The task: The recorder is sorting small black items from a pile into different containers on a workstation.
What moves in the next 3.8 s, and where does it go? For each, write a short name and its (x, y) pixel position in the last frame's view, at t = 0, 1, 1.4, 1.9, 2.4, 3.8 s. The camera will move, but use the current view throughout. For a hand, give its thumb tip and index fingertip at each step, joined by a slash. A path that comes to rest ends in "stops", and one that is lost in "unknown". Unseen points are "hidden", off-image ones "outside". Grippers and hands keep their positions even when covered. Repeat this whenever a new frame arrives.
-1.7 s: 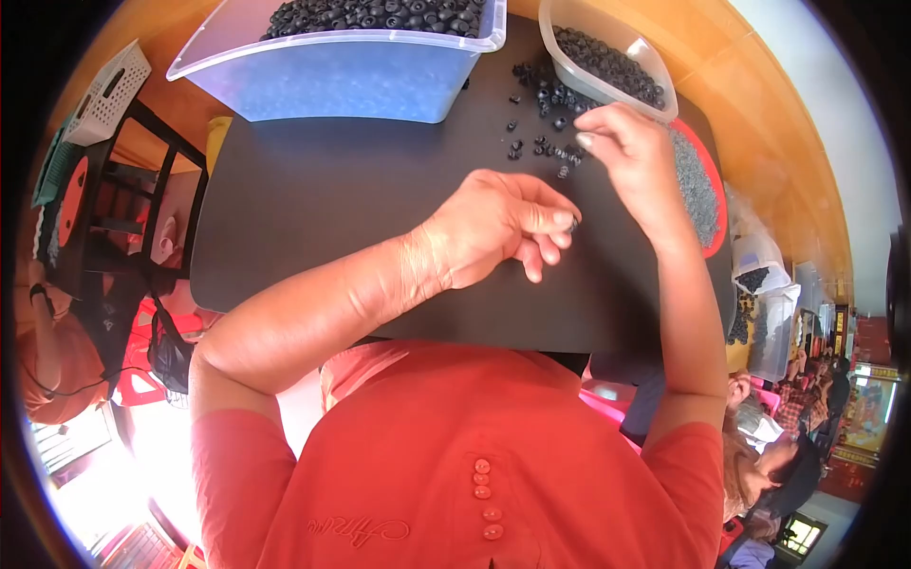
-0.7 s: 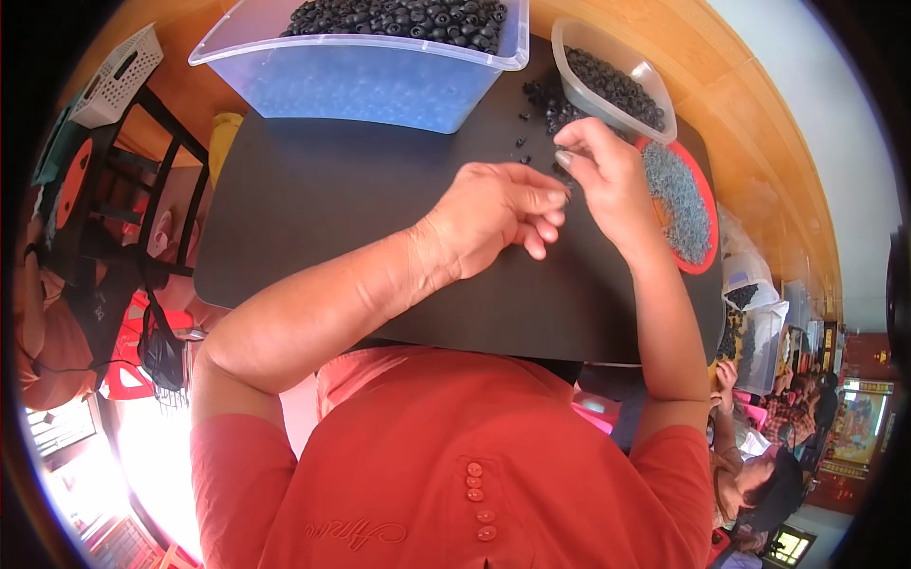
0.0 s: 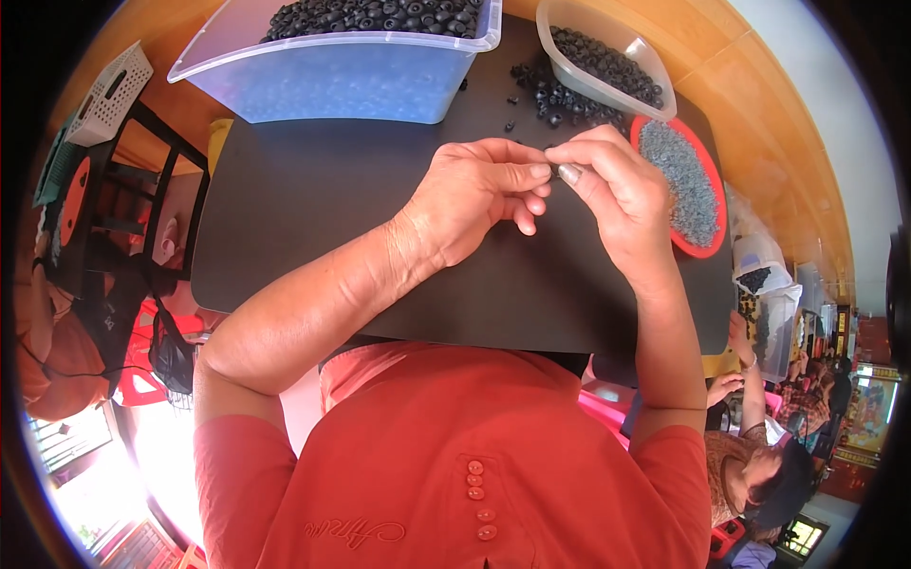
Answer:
small black plastic cap: (551, 171) (547, 162) (548, 166) (544, 171) (560, 184) (571, 197)
left hand: (541, 164)/(547, 167) (531, 155)/(543, 158) (531, 156)/(539, 156) (528, 154)/(536, 158) (540, 172)/(555, 178) (559, 199)/(558, 197)
right hand: (570, 171)/(561, 157) (550, 177)/(553, 151) (544, 182)/(558, 151) (549, 175)/(559, 151) (554, 194)/(568, 174) (555, 205)/(582, 174)

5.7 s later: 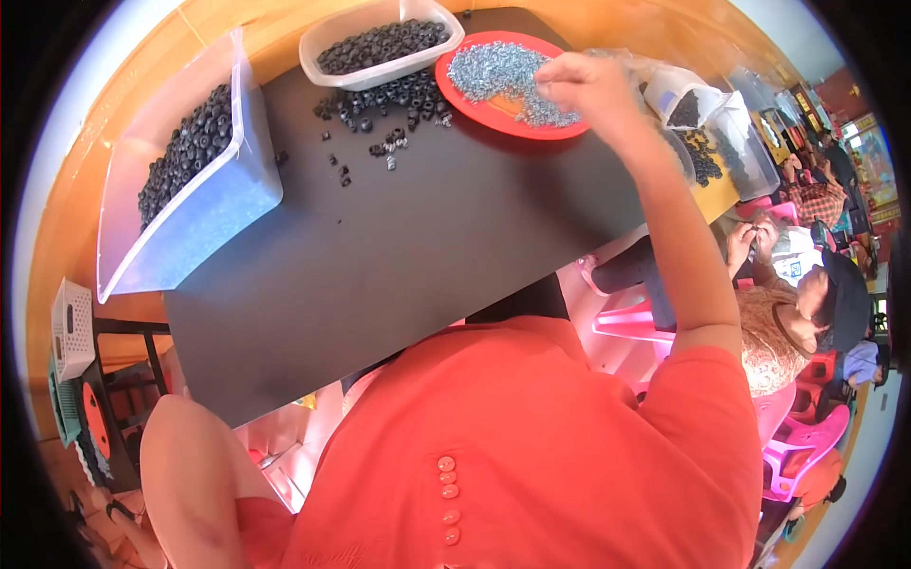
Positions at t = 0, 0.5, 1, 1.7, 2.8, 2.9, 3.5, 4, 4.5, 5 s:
small black plastic cap: hidden hidden hidden hidden hidden (381, 119) (386, 176) (403, 180) (403, 206) (393, 200)
right hand: (551, 86)/(543, 82) (525, 96)/(519, 91) (504, 110)/(505, 107) (368, 139)/(360, 133) (388, 118)/(369, 101) (386, 112)/(368, 91) (399, 157)/(378, 146) (465, 153)/(454, 138) (546, 100)/(539, 91) (523, 111)/(512, 104)

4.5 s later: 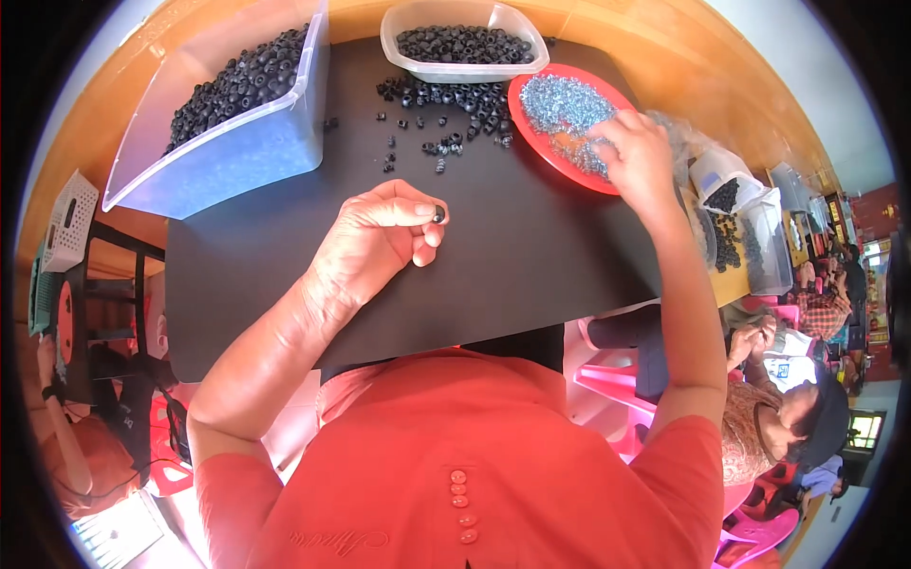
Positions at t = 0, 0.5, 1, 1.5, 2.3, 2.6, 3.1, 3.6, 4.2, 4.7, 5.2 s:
small black plastic cap: (438, 213) (431, 204) (429, 196) (425, 191) (424, 192) (423, 192) (429, 185) (433, 188) (423, 191) (444, 213) (476, 232)
left hand: (425, 205)/(424, 206) (419, 179)/(441, 198) (416, 172)/(438, 191) (411, 172)/(431, 181) (409, 170)/(426, 184) (409, 170)/(418, 184) (425, 185)/(433, 181) (419, 190)/(435, 181) (406, 184)/(424, 175) (433, 213)/(451, 213) (472, 231)/(482, 231)
right hand: (600, 149)/(597, 139) (576, 153)/(567, 143) (571, 147)/(567, 142) (574, 158)/(571, 153) (542, 159)/(538, 154) (435, 176)/(429, 162) (444, 174)/(432, 158) (445, 172)/(444, 158) (512, 565)/(468, 544) outside (414, 132)/(395, 131)

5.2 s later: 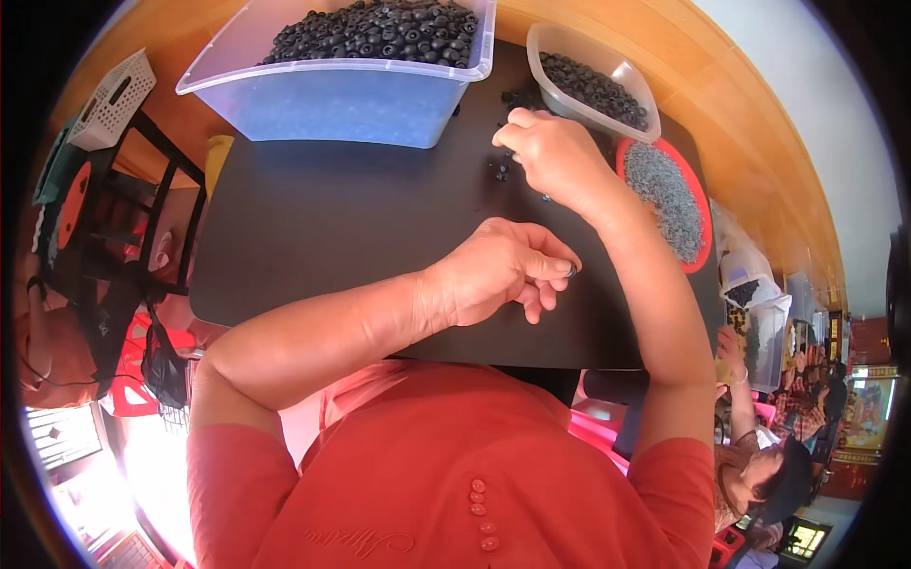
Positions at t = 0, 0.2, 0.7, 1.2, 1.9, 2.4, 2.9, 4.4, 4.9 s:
small black plastic cap: (571, 269) (570, 261) (504, 152) (518, 163) (543, 180) (542, 183) (532, 176) (536, 197) (535, 183)
left hand: (570, 267)/(573, 269) (567, 262)/(569, 267) (494, 147)/(506, 154) (499, 154)/(516, 155) (528, 178)/(540, 178) (526, 179)/(538, 180) (518, 176)/(532, 177) (529, 199)/(532, 197) (518, 181)/(525, 184)
right hand: (527, 151)/(509, 143) (524, 154)/(507, 144) (477, 229)/(476, 215) (516, 210)/(514, 192) (558, 182)/(553, 166) (555, 181)/(549, 170) (536, 198)/(541, 168) (549, 190)/(546, 182) (529, 207)/(543, 171)

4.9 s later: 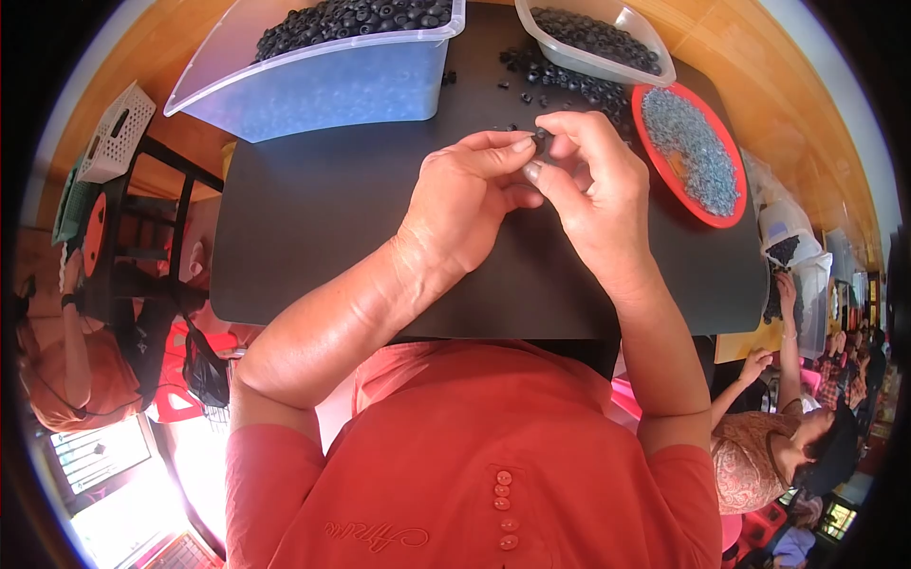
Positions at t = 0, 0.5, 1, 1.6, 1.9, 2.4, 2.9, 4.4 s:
small black plastic cap: (541, 139) (542, 149) (538, 149) (550, 156) (553, 156) hidden hidden hidden
left hand: (522, 139)/(532, 142) (530, 149)/(538, 147) (524, 147)/(533, 149) (521, 146)/(545, 152) (519, 149)/(544, 153) (590, 223)/(591, 237) (590, 238)/(589, 247) (401, 202)/(411, 196)
right hand: (539, 165)/(546, 125) (556, 144)/(549, 132) (537, 170)/(541, 135) (552, 163)/(561, 148) (554, 159)/(564, 150) outside (560, 109)/(552, 97) (514, 149)/(497, 130)

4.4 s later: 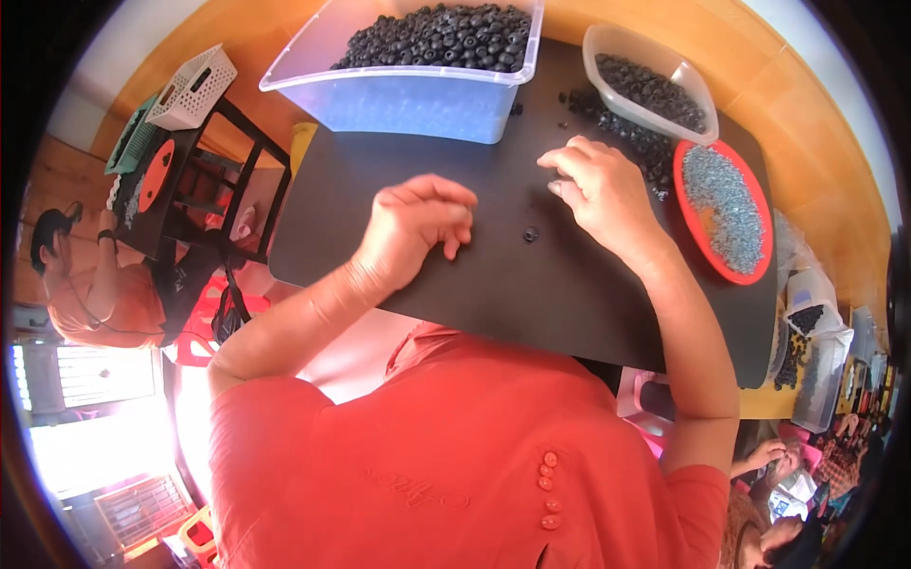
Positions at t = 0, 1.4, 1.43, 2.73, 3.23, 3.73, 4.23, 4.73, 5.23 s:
small black plastic cap: (530, 235) (587, 187) (587, 186) (564, 228) (555, 215) (555, 228) (557, 225) (559, 221) (556, 216)
left hand: (459, 212)/(469, 208) (569, 191)/(577, 174) (570, 194)/(579, 175) (557, 215)/(567, 216) (550, 210)/(566, 212) (550, 221)/(563, 220) unknown
right hand: (563, 184)/(551, 165) (601, 180)/(584, 160) (599, 180)/(584, 159) (713, 234)/(712, 217) (706, 227)/(703, 219) (703, 224)/(700, 218) (709, 224)/(709, 222) (707, 231)/(707, 226) (718, 232)/(717, 223)

